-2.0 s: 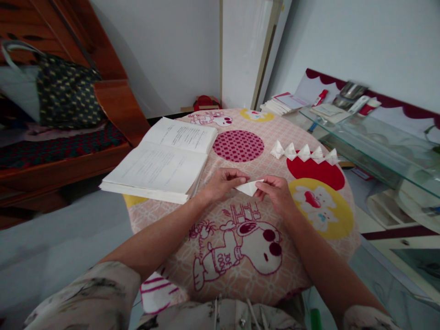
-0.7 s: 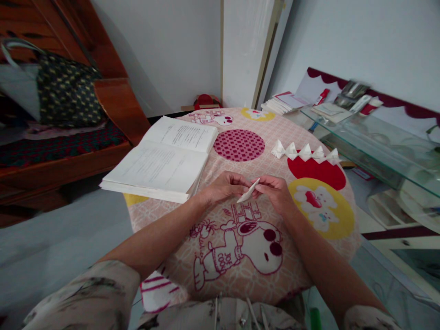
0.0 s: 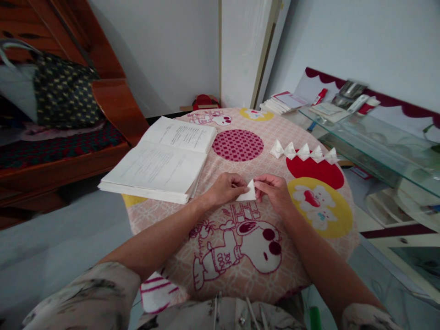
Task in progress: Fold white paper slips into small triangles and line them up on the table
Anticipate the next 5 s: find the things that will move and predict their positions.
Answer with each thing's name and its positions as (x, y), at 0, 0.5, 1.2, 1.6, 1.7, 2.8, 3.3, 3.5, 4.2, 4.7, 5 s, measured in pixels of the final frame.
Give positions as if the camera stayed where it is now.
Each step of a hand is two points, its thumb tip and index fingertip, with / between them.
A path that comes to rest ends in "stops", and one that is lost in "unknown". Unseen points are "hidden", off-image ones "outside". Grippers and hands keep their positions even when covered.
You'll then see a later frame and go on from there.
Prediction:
folded white paper slip: (249, 192) (250, 189) (250, 190) (251, 182) (251, 181) (248, 185) (248, 186) (246, 187) (243, 189) (245, 189) (249, 181)
left hand: (249, 189)/(245, 193) (251, 185)/(246, 190) (250, 187)/(246, 190) (252, 192)/(254, 171) (254, 191)/(255, 166) (250, 180)/(250, 180) (249, 182)/(248, 185) (249, 182)/(247, 187) (248, 182)/(244, 187) (250, 180)/(247, 186) (253, 186)/(246, 191)
right hand: (255, 182)/(253, 183) (253, 186)/(246, 182) (256, 188)/(251, 182) (258, 182)/(255, 173) (258, 182)/(254, 172) (253, 180)/(252, 182) (253, 183)/(251, 184) (252, 183)/(251, 186) (249, 184)/(250, 196) (247, 190)/(251, 200) (251, 184)/(254, 194)

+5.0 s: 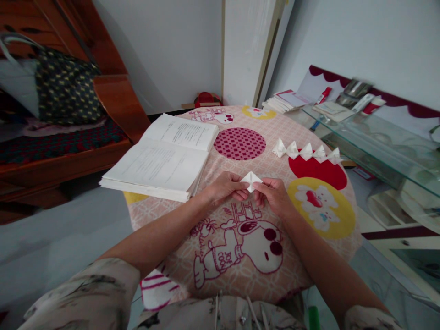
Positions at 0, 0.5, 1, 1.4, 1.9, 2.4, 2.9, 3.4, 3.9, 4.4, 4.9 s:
folded white paper slip: (251, 181) (252, 180) (253, 181) (252, 185) (247, 191) (245, 194) (245, 193) (250, 185) stops
left hand: (254, 185)/(248, 190) (254, 185)/(248, 189) (251, 181)/(245, 188) (253, 181)/(245, 187) (254, 179)/(246, 187) (252, 185)/(245, 189) (251, 184)/(245, 190) (252, 177)/(250, 179) (250, 183)/(248, 181) (250, 188)/(250, 179) (252, 181)/(246, 182)
right hand: (253, 183)/(256, 193) (248, 189)/(251, 198) (249, 190)/(249, 198) (249, 192)/(253, 200) (245, 198)/(252, 205) (250, 188)/(251, 196) (253, 189)/(253, 196) (258, 183)/(258, 190) (255, 184)/(254, 179) (255, 184)/(254, 180) (255, 180)/(255, 182)

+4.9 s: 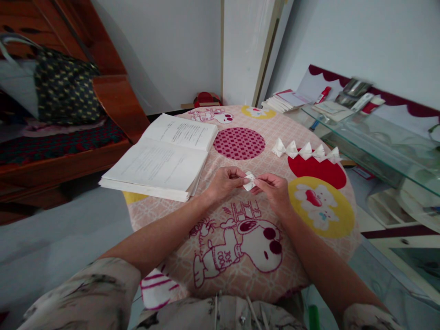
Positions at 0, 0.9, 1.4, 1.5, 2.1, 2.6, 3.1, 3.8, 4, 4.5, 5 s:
folded white paper slip: (250, 182) (248, 183) (250, 183) (250, 184) (249, 184) (249, 185) (254, 186) (254, 190) (253, 194) (246, 188) (248, 188)
left hand: (251, 181)/(245, 181) (251, 177)/(244, 182) (251, 183)/(247, 181) (250, 183)/(246, 183) (251, 180)/(242, 183) (251, 181)/(243, 178) (248, 171)/(249, 182) (251, 187)/(248, 189) (254, 193)/(250, 194) (250, 187)/(244, 190) (252, 188)/(247, 189)
right hand: (254, 180)/(255, 182) (251, 183)/(254, 186) (253, 183)/(256, 187) (253, 183)/(256, 187) (252, 183)/(255, 186) (252, 183)/(256, 179) (257, 181)/(256, 184) (256, 184)/(256, 188) (252, 186)/(254, 191) (250, 188)/(252, 192) (255, 188)/(257, 193)

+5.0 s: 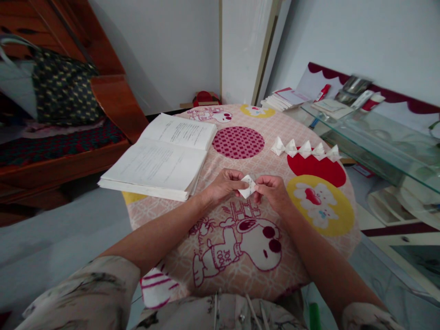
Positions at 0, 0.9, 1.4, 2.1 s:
left hand: (251, 187)/(246, 188) (246, 189)/(246, 189) (245, 174)/(244, 178) (249, 176)/(244, 179)

